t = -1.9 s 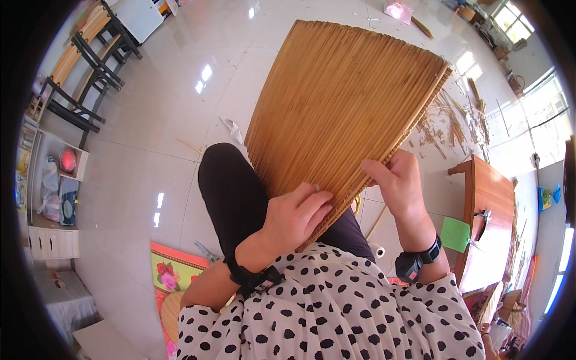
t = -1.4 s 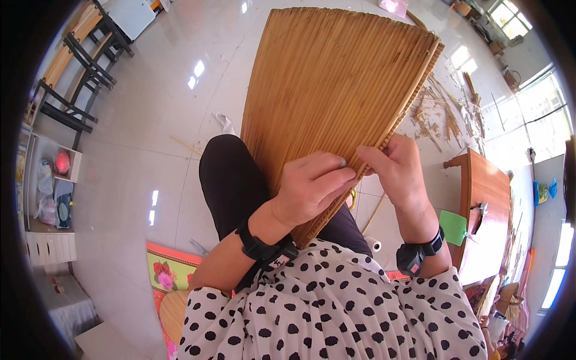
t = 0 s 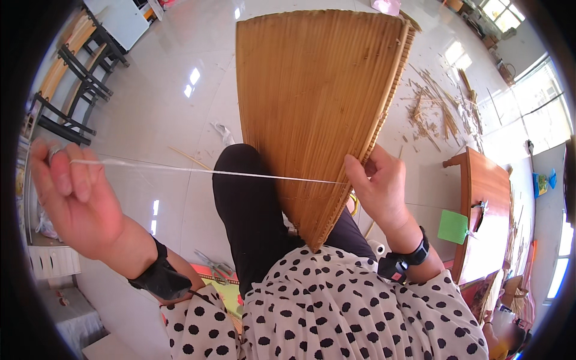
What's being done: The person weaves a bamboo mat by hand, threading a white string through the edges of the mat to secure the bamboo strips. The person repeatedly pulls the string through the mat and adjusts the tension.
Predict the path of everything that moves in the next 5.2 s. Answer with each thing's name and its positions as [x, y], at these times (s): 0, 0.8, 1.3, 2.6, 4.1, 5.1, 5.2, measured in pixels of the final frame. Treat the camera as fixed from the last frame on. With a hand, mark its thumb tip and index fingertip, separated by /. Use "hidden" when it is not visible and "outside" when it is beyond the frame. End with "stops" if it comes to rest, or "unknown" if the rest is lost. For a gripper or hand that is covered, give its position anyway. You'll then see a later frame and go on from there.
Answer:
bamboo mat: [313, 108] [273, 110] [284, 126] [297, 123] [224, 134] stops
white string with needle: [212, 172] [168, 180] [298, 203] [323, 193] [245, 228] [251, 225] [252, 225]
right hand: [343, 160]/[348, 156] [301, 189]/[311, 159] [328, 192]/[330, 169] [338, 198]/[343, 174] [273, 239]/[267, 200] stops

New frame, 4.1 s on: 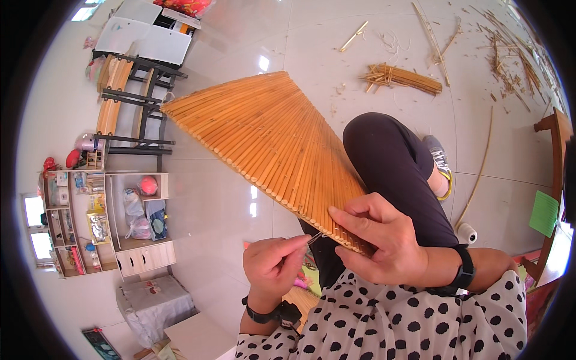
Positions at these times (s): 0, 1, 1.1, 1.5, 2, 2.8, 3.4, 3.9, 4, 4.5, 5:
bamboo mat: [275, 144] [280, 145] [279, 145] [280, 144] [279, 147] [266, 177] [275, 148] [325, 160] [330, 158] [342, 149] [342, 138]
white string with needle: [314, 238] [319, 236] [320, 236] [322, 235] [312, 240] [296, 247] [311, 215] [333, 227] hidden hidden hidden
left hand: [300, 243]/[305, 235] [313, 237]/[312, 231] [314, 236]/[313, 230] [314, 236]/[312, 233] [319, 232]/[305, 225] [218, 201]/[219, 193] [238, 209]/[241, 203] [280, 229]/[281, 218] [288, 232]/[287, 220] [357, 248]/[355, 232] [380, 241]/[381, 222]
right hand: [342, 250]/[333, 212] [343, 251]/[331, 214] [343, 249]/[331, 214] [342, 246]/[332, 213] [344, 243]/[332, 212] [345, 258]/[325, 253] [331, 233]/[324, 219] [333, 219]/[337, 224] [342, 219]/[344, 223] [403, 209]/[399, 212] [415, 188]/[407, 184]

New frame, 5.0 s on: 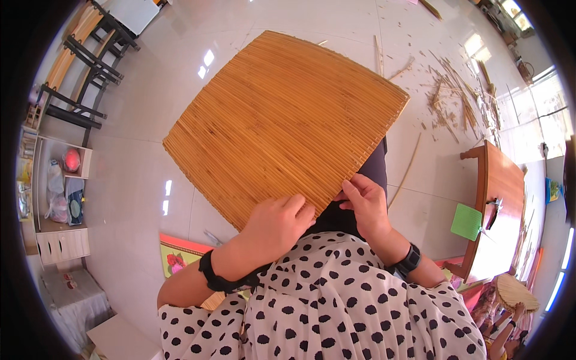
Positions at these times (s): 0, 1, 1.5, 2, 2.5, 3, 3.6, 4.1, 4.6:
bamboo mat: [284, 126] [300, 120] [301, 119] [297, 126] [300, 131] [292, 134] stops
white string with needle: hidden hidden hidden hidden [295, 160] [336, 181] [342, 195] [263, 167] [237, 173]
left hand: [309, 226]/[311, 207] [334, 193]/[342, 185] [334, 191]/[338, 183] [337, 192]/[344, 182] [213, 93]/[226, 97] [321, 179]/[321, 176] [328, 211]/[329, 208] [191, 129]/[198, 119] [108, 125]/[114, 116]

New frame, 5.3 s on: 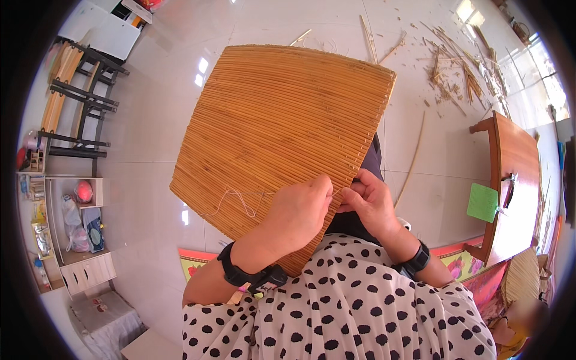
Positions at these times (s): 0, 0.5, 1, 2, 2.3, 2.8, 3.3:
white string with needle: [248, 198] [246, 197] [246, 196] [273, 196] [267, 196] [267, 195] [265, 191]
left hand: [329, 199]/[324, 194] [335, 193]/[335, 200] [333, 193]/[336, 198] [251, 191]/[247, 177] [259, 214]/[252, 211] [256, 213]/[252, 213] [260, 214]/[257, 211]
right hand: [341, 189]/[340, 174] [341, 190]/[342, 180] [340, 195]/[338, 180] [352, 186]/[343, 177] [352, 185]/[342, 179] [320, 206]/[317, 184] [322, 200]/[317, 181]

